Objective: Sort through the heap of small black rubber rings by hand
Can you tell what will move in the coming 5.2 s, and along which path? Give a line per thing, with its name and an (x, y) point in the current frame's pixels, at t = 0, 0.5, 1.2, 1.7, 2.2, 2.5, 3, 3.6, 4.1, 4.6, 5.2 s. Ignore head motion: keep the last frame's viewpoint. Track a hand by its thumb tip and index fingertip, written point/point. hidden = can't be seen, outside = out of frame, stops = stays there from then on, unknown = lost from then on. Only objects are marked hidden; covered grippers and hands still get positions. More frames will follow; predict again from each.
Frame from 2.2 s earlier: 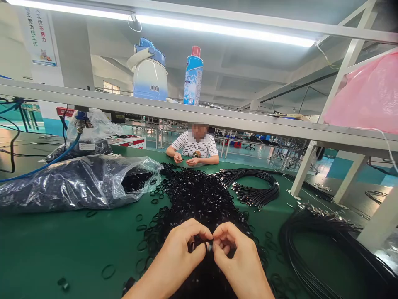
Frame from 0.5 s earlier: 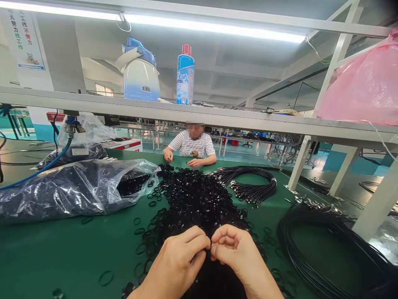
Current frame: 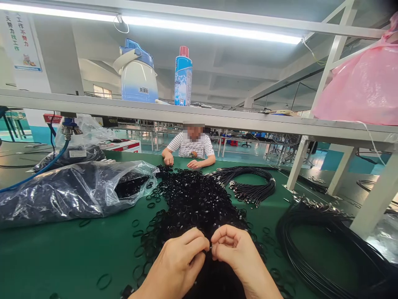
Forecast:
bunch of black rubber rings: (193, 260) (187, 245) (181, 260) (187, 268) (184, 263) (188, 257) (185, 258) (180, 253) (186, 256) (193, 256) (180, 252)
small black rubber ring: hidden hidden (197, 245) (215, 244) hidden hidden hidden hidden hidden hidden hidden
small black rubber ring: hidden hidden hidden hidden (199, 243) (205, 242) (207, 239) hidden hidden hidden hidden
left hand: (197, 249)/(207, 259) (190, 245)/(205, 244) (195, 224)/(201, 231) (209, 240)/(208, 254) (203, 235)/(208, 240) (209, 241)/(210, 242) (206, 237)/(204, 234) (193, 223)/(198, 226) (190, 225)/(197, 231) (198, 225)/(202, 232) (199, 225)/(200, 226)
right hand: (213, 249)/(213, 244) (228, 237)/(219, 235) (203, 253)/(196, 244) (217, 241)/(211, 235) (221, 243)/(213, 238) (205, 248)/(207, 246) (218, 240)/(217, 243) (211, 245)/(204, 242) (204, 259)/(190, 252) (216, 241)/(207, 234) (225, 234)/(219, 227)

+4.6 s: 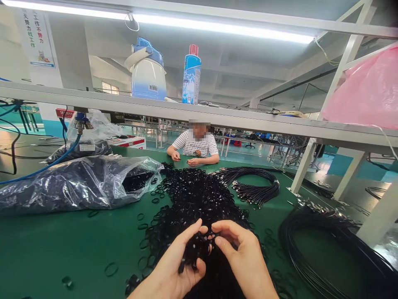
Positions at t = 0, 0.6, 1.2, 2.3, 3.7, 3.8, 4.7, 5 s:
bunch of black rubber rings: (197, 250) (185, 246) (192, 242) (194, 259) (196, 246) (196, 246) (194, 259) (195, 259)
small black rubber ring: hidden (198, 222) (203, 241) hidden hidden hidden hidden hidden
left hand: (202, 221)/(205, 228) (203, 221)/(204, 222) (211, 236)/(211, 229) (206, 248)/(214, 234) (214, 236)/(212, 247) (212, 235)/(215, 242) (208, 228)/(212, 239) (212, 235)/(216, 239)
right hand: (219, 238)/(211, 230) (228, 231)/(223, 224) (218, 235)/(218, 237) (218, 235)/(213, 236) (216, 238)/(212, 230) (219, 236)/(214, 231) (221, 238)/(213, 231) (228, 240)/(213, 235)

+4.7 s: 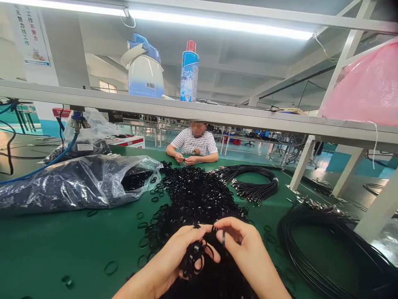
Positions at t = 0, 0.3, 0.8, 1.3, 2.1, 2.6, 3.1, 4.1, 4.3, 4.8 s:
bunch of black rubber rings: (193, 257) (194, 256) (200, 252) (196, 260) (186, 239) (142, 217) (146, 224) (189, 256) (195, 260) (197, 250)
small black rubber ring: (223, 238) (224, 239) (224, 239) (214, 248) hidden hidden hidden hidden hidden hidden
left hand: (206, 226)/(211, 236) (211, 233)/(215, 236) (217, 249)/(219, 247) (206, 222)/(219, 256) (199, 214)/(206, 219) (157, 189)/(169, 188) (160, 191)/(174, 193) (204, 216)/(216, 241) (212, 223)/(221, 253) (219, 236)/(216, 255)
right hand: (220, 236)/(212, 229) (227, 238)/(212, 232) (223, 233)/(214, 231) (219, 241)/(207, 234) (237, 236)/(219, 237) unknown

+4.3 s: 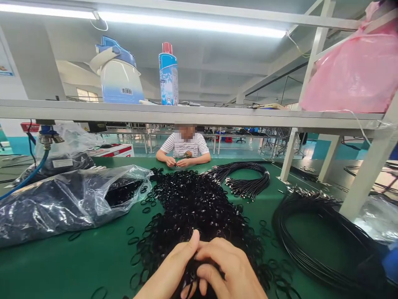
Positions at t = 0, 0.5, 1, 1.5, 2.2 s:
bunch of black rubber rings: (190, 274) (191, 262) (192, 258) (188, 259) (183, 257)
small black rubber ring: hidden hidden hidden (211, 248) (201, 241)
left hand: (204, 230)/(216, 260) (213, 244)/(211, 263) (212, 255)/(211, 255) (212, 253)/(211, 257) (206, 240)/(199, 247)
right hand: (208, 265)/(197, 263) (216, 247)/(211, 253) (221, 243)/(213, 241) (220, 244)/(214, 248) (224, 241)/(217, 242)

